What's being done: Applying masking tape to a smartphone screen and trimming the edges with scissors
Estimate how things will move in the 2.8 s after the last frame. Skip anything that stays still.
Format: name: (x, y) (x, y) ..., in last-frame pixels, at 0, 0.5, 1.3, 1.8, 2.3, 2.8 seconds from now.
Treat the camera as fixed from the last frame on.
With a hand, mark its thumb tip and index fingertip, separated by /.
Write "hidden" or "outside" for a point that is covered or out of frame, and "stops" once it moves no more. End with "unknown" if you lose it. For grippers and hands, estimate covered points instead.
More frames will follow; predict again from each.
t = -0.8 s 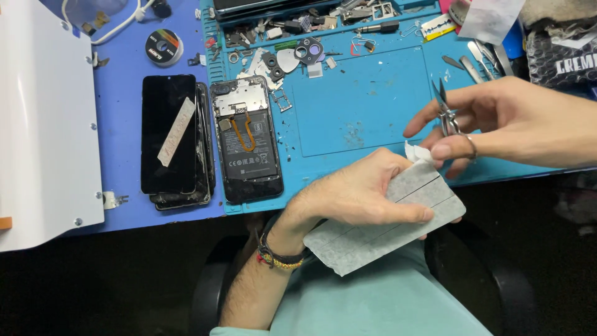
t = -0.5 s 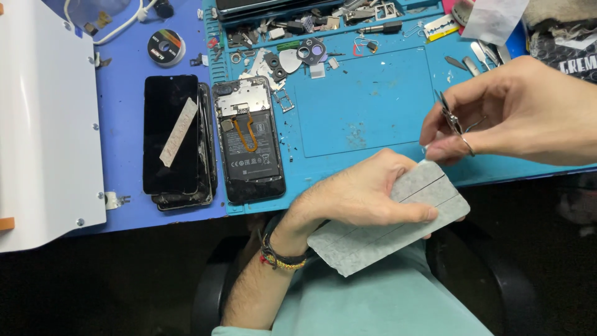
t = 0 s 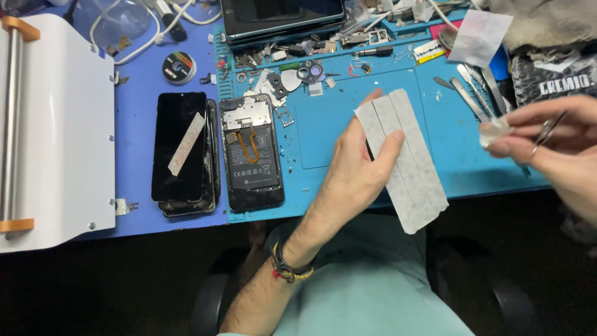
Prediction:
smartphone screen covered in masking tape: (402, 161) (402, 173) stops
small metal scissors: (546, 133) (481, 171) (514, 209) (525, 198) (505, 138) (461, 101)
crumpled masking tape scrap: (493, 133) (427, 170) hidden hidden hidden hidden
left hand: (396, 133)/(381, 96) (438, 198)/(406, 117) (329, 198)/(341, 189) (370, 271)/(355, 262) (397, 292)/(367, 291) (378, 259)/(386, 248)
right hand: (489, 146)/(507, 116) (446, 177)/(465, 142) (471, 230)/(459, 172) (472, 221)/(510, 182) (478, 161)/(529, 143) (503, 126)/(490, 120)

